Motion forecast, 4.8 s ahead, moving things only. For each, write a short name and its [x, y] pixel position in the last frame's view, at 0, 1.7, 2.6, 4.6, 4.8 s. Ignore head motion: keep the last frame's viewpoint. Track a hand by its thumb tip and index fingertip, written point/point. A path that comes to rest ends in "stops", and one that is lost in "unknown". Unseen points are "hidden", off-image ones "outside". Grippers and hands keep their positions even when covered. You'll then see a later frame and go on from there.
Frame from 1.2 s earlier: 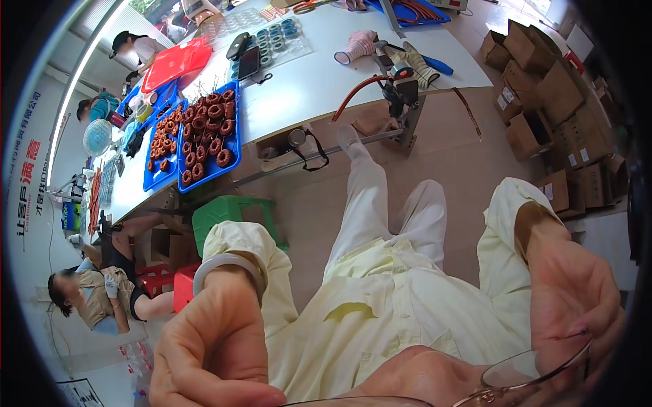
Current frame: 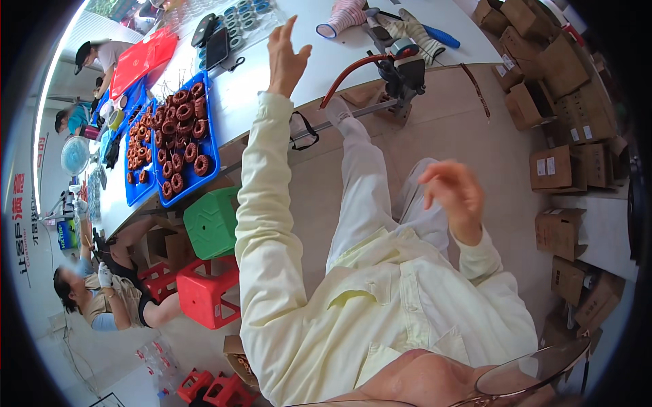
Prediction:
pink striped work glove: [344, 15] [299, 16] [301, 225] [313, 198] [308, 200]
left hand: [309, 48]/[297, 18] [254, 31]/[255, 18] [293, 223]/[292, 222] [313, 208]/[315, 202] [314, 194]/[318, 183]
right hand: [440, 187]/[433, 169] [383, 230]/[373, 224] [305, 225]/[303, 214] [313, 219]/[314, 217] [313, 223]/[315, 221]

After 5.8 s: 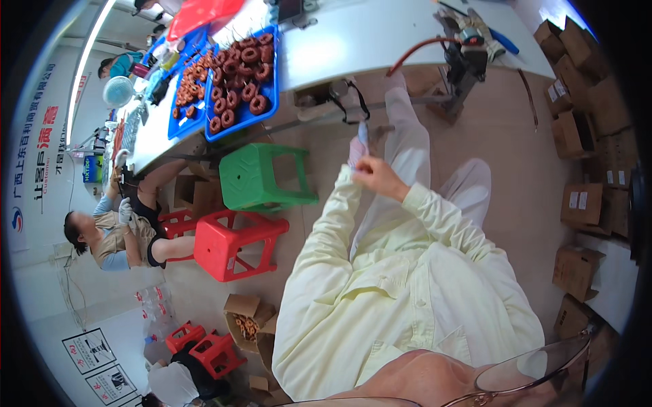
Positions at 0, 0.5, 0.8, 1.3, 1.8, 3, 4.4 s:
pink striped work glove: [360, 148] [373, 150] [361, 139] [340, 137] [385, 191] [418, 220] [334, 118]
left hand: [371, 138]/[376, 138] [373, 141]/[375, 137] [362, 135]/[366, 129] [316, 113]/[335, 93] [394, 168]/[427, 161] [437, 218]/[468, 218] [302, 88]/[316, 62]
right hand: [356, 176]/[358, 171] [358, 178]/[360, 171] [335, 173]/[337, 168] [360, 171]/[352, 168] [372, 182]/[359, 170] [397, 212]/[378, 206] [364, 154]/[354, 160]

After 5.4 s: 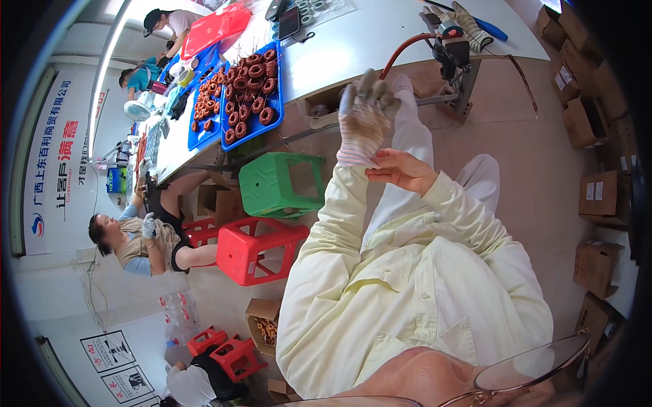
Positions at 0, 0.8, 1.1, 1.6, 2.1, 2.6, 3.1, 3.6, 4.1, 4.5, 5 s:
pink striped work glove: [365, 120] [351, 111] [365, 117] hidden hidden hidden hidden hidden hidden hidden hidden
green striped work glove: [470, 28] [470, 28] [470, 28] [470, 28] [470, 28] [470, 28] [470, 28] [503, 7] [538, 190] [526, 219] [519, 204]
left hand: [346, 86]/[370, 72] [323, 84]/[335, 66] [338, 90]/[359, 69] [407, 111]/[447, 103] [443, 170]/[489, 172] [354, 101]/[371, 80] [357, 133]/[364, 122] [433, 146]/[441, 132] [534, 189]/[539, 168] [515, 207]/[525, 198] [522, 194]/[522, 195]
right hand: [377, 158]/[374, 154] [377, 150]/[375, 145] [377, 155]/[368, 157] [399, 154]/[386, 154] [386, 172]/[372, 174] [363, 184]/[357, 157] [499, 40]/[500, 30] [519, 10]/outside [536, 185]/[540, 171] [530, 222]/[532, 214] [515, 214]/[512, 215]

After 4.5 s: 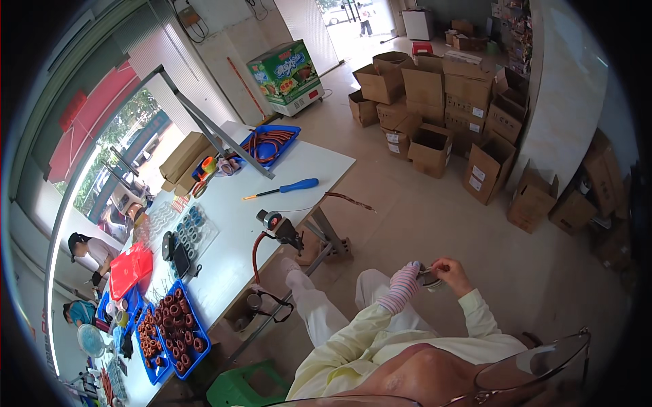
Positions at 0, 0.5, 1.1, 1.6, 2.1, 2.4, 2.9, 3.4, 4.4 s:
green striped work glove: [428, 277] [415, 274] [409, 259] [392, 242] [403, 246] [409, 245] hidden hidden hidden
blue-handled hook tool: [281, 189] [281, 189] [281, 189] [281, 189] [281, 189] [281, 189] [281, 189] [281, 189] [329, 221]
left hand: [418, 278]/[419, 264] [413, 265]/[415, 265] [421, 265]/[421, 261] [413, 262]/[413, 257] [410, 276]/[408, 268] [405, 268]/[398, 261] [358, 272]/[357, 261] [332, 277]/[332, 268] [249, 254]/[244, 246]
right hand: [434, 274]/[430, 268] [422, 282]/[421, 284] [411, 250]/[401, 249] [395, 218]/[385, 221] [409, 216]/[398, 214] [426, 208]/[420, 197] [324, 203]/[320, 190] [314, 221]/[309, 219] [329, 235]/[323, 225]

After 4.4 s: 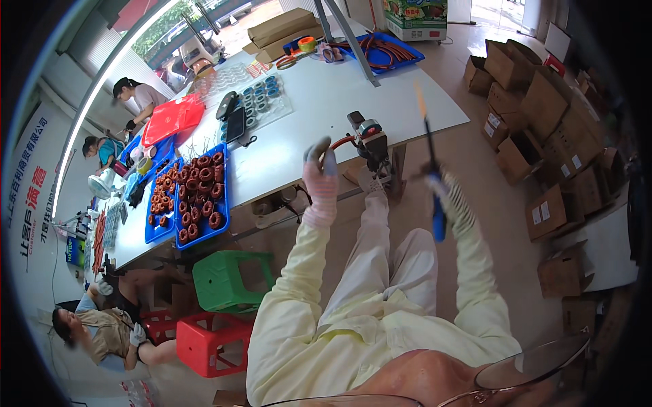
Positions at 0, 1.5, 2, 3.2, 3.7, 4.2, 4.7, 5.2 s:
blue-handled hook tool: [434, 168] [416, 282] [424, 228] [434, 215] [452, 305] hidden hidden hidden
wire with red sleeves: [338, 142] [370, 244] [327, 236] [245, 159] [271, 137] stops
left hand: [326, 150]/[325, 139] [372, 193]/[368, 183] [353, 203]/[360, 189] [263, 139]/[279, 132] [285, 124]/[299, 122] [271, 124]/[279, 131] [258, 147]/[269, 144] [273, 134]/[285, 132]
right hand: [421, 179]/[418, 164] [407, 295]/[411, 289] [418, 233]/[423, 227] [438, 232]/[440, 223] [444, 307]/[447, 306] [419, 336]/[422, 337] [428, 328]/[430, 329] [445, 321]/[448, 321]

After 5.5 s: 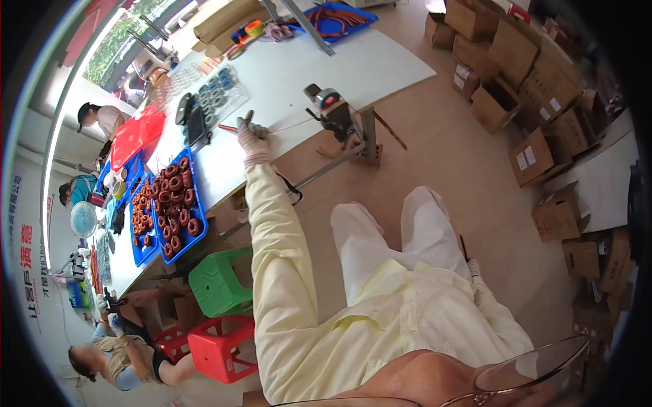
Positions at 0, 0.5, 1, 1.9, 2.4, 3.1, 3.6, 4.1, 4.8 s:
blue-handled hook tool: [465, 252] [452, 191] [393, 145] [405, 173] [436, 239] [389, 135] [387, 153] stops
wire with red sleeves: [230, 129] [217, 144] [206, 90] [293, 67] [377, 229] [236, 81] [308, 43] [402, 49] [402, 49]
left hand: [238, 116]/[254, 112] [238, 116]/[256, 109] [223, 70]/[242, 67] [282, 83]/[283, 88] [346, 145]/[349, 130] [271, 79]/[281, 75] [293, 78]/[296, 79] unknown
right hand: [461, 263]/[466, 261] [455, 209]/[453, 196] [404, 148]/[394, 149] [423, 189]/[407, 188] [439, 260]/[434, 241] [396, 140]/[386, 142] [395, 165]/[383, 163] stops

